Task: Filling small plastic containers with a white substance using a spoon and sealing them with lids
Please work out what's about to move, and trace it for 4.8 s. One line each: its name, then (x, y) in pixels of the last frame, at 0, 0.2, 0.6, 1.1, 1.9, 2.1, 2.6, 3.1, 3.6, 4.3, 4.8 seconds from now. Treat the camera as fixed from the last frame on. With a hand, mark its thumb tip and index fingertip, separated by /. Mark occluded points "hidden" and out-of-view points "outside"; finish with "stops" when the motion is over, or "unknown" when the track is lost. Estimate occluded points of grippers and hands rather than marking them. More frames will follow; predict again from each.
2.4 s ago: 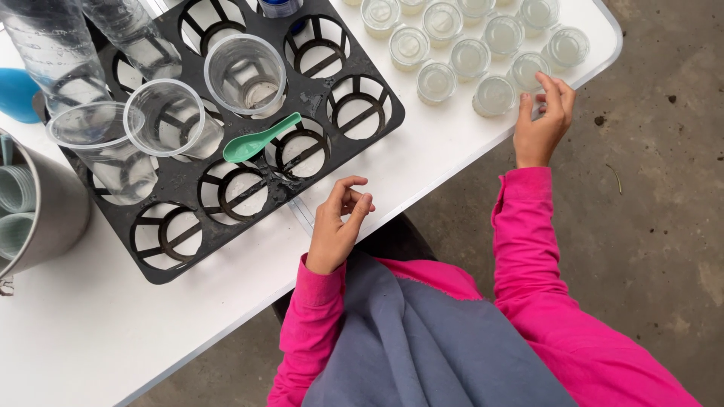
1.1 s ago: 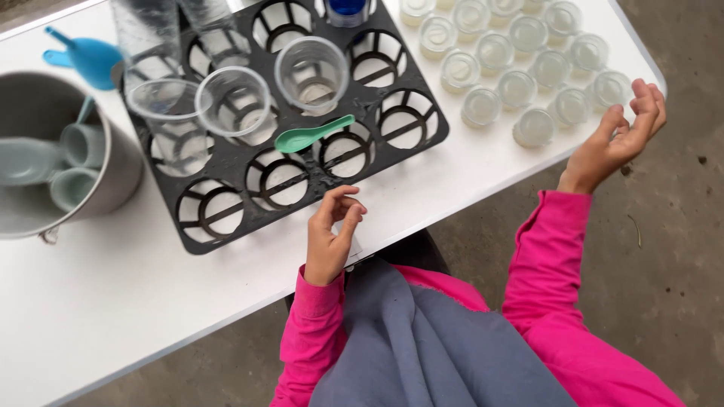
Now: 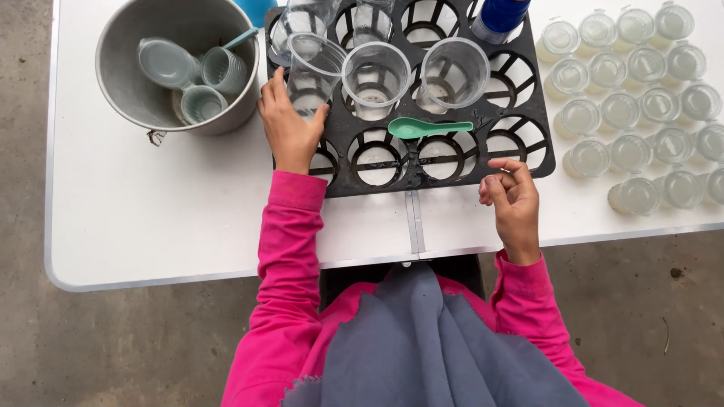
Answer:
large clear plastic cup: (312, 75) (308, 73) (298, 75) (293, 80) (294, 90) stops
small clear hinged-lid container: (587, 158) (587, 158) (587, 158) (587, 158) (587, 158) (587, 158) (587, 161) (576, 173) (584, 190) (470, 67) (462, 52)
left hand: (323, 109)/(283, 71) (318, 102)/(287, 79) (319, 108)/(281, 93) (316, 114)/(276, 103) (364, 170)/(334, 148) (390, 176)/(366, 151) (420, 192)/(402, 165) (425, 198)/(410, 171) (438, 198)/(429, 172) (469, 101)/(457, 43) (478, 77)/(463, 32)
right hand: (490, 176)/(491, 164) (487, 181)/(486, 171) (482, 189)/(481, 177) (481, 192)/(478, 179) (622, 173)/(620, 166) (622, 170)/(619, 160) (567, 172)/(584, 158) (556, 189)/(575, 169) (564, 205)/(585, 184) (455, 100)/(470, 62) (472, 85)/(467, 49)

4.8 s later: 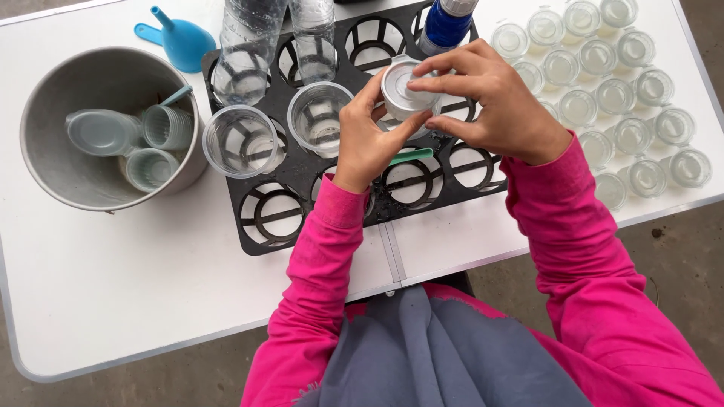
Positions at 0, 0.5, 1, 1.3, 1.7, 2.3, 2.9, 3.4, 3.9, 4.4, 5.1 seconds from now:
small clear hinged-lid container: (408, 89) (413, 84) (409, 85) (411, 82) (406, 80) (404, 82) (407, 86) (409, 85) (393, 79) (396, 72) (409, 79)
left hand: (429, 111)/(407, 66) (428, 110)/(405, 61) (424, 109)/(403, 62) (429, 103)/(405, 60) (424, 100)/(401, 59) (426, 102)/(404, 63) (433, 110)/(408, 64) (429, 109)/(403, 61) (398, 107)/(386, 49) (365, 87)/(405, 44) (391, 102)/(418, 53)
right hand: (424, 120)/(412, 87) (407, 113)/(413, 82) (412, 109)/(410, 86) (417, 99)/(409, 88) (413, 94)/(421, 94) (411, 89)/(416, 89) (416, 97)/(425, 92) (429, 57)/(434, 58) (435, 47)/(440, 52) (472, 58)/(473, 64) (478, 89)/(479, 89)

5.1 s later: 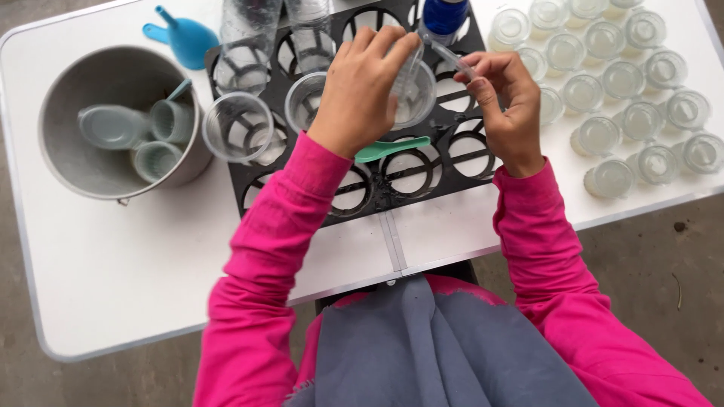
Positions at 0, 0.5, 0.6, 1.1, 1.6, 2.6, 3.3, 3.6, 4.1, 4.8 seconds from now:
small clear hinged-lid container: (404, 68) (128, 125) (133, 136) (146, 154) (151, 161) stops
small clear hinged-lid container: (545, 105) (545, 105) (545, 105) (545, 105) (545, 106) (425, 87) (392, 75) (392, 77) (392, 76) (388, 72)
left hand: (388, 92)/(412, 42) (163, 119)/(119, 120) (160, 127)/(115, 134) (174, 139)/(90, 127) (242, 202)/(222, 190) (432, 113)/(410, 59) (416, 97)/(395, 53) (415, 96)/(395, 55) stops
right hand: (472, 76)/(473, 76) (447, 107)/(447, 83) (464, 113)/(465, 91) (645, 118)/(638, 110) (520, 121)/(542, 89) (412, 111)/(423, 65) (402, 97)/(407, 88) (403, 90)/(407, 91) (401, 83)/(409, 86) (400, 76)/(401, 76)

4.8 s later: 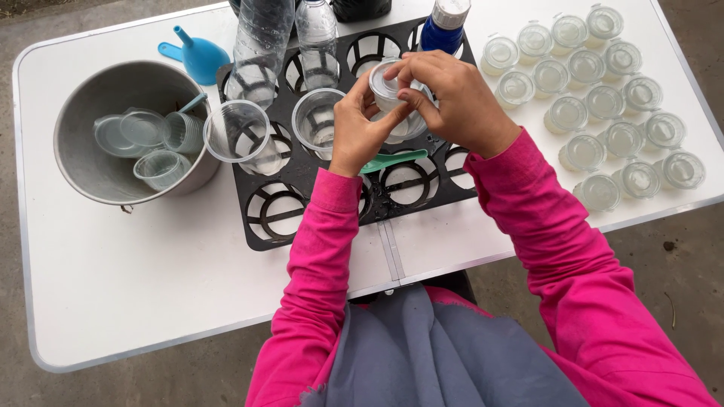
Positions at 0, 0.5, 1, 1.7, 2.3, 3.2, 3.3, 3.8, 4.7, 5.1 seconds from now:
small clear hinged-lid container: (391, 86) (395, 86) (404, 95) (387, 85) (395, 75) (140, 127) (129, 141) (159, 155) stops
small clear hinged-lid container: (515, 89) (515, 89) (515, 89) (515, 89) (515, 89) (515, 89) (515, 89) (515, 89) (515, 99) (475, 109)
left hand: (414, 105)/(397, 70) (418, 106)/(399, 68) (426, 113)/(405, 75) (400, 110)/(385, 64) (364, 83)/(402, 52) (176, 119)/(123, 115) (155, 137)/(107, 144) (167, 137)/(135, 144) (299, 203)/(278, 183) (461, 171)/(433, 114)
right hand: (402, 91)/(403, 90) (403, 101)/(409, 102) (411, 66)/(412, 66) (427, 40)/(428, 49) (464, 72)/(457, 76) (446, 92)/(443, 72) (471, 96)/(469, 79) (622, 108)/(619, 99) (499, 111)/(512, 85) (457, 130)/(469, 90)

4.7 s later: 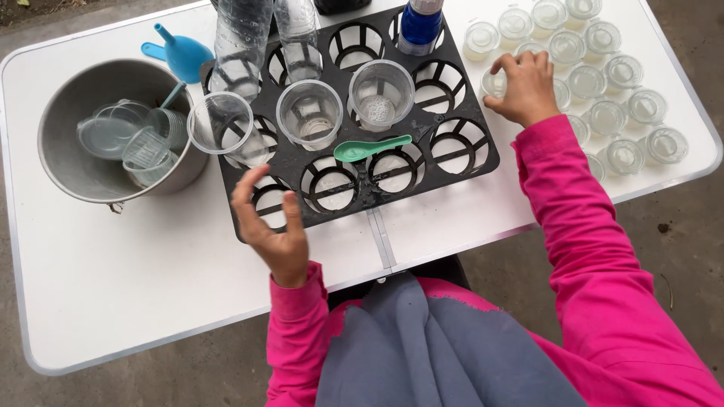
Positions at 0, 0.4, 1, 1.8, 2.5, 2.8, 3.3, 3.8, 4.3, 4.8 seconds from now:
small clear hinged-lid container: (499, 84) (452, 87) (382, 84) (370, 71) (361, 66) (369, 71) (370, 72) (373, 74) stops
left hand: (284, 190)/(262, 172) (445, 153)/(414, 97) (403, 106)/(387, 65) (396, 87)/(378, 57) (389, 83)/(372, 53) (397, 90)/(377, 56) (395, 91)/(377, 57) (400, 92)/(380, 57) (400, 96)/(386, 66) (402, 99)/(385, 60)
right hand: (485, 97)/(496, 71) (440, 113)/(449, 71) (387, 104)/(396, 90) (381, 75)/(381, 78) (373, 83)/(374, 74) (380, 81)/(381, 76) (383, 74)/(385, 70) (383, 92)/(384, 81) (383, 82)/(380, 78) (390, 101)/(393, 87)

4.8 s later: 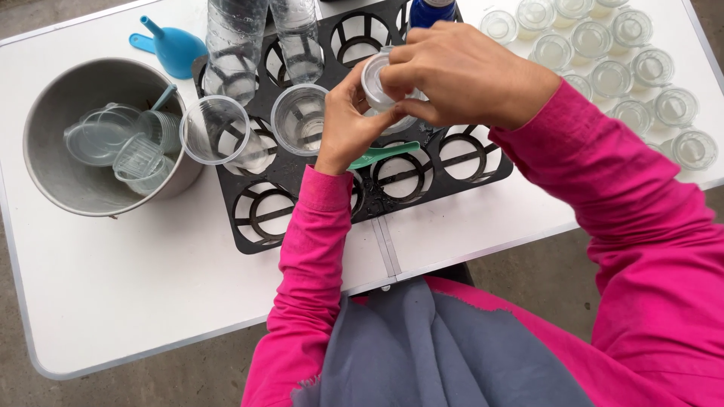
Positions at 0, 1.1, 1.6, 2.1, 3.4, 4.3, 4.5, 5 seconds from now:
small clear hinged-lid container: (384, 83) (385, 91) (389, 85) (373, 75) (196, 127) (88, 177) (98, 179) (110, 181)
left hand: (412, 107)/(394, 63) (410, 112)/(400, 67) (411, 111)/(392, 63) (375, 98)/(368, 40) (238, 130)/(185, 104) (110, 158)/(56, 175) (138, 168)/(80, 179) (218, 210)/(191, 204)
right hand: (399, 108)/(403, 93) (405, 97)/(410, 102) (414, 47)/(409, 54) unknown

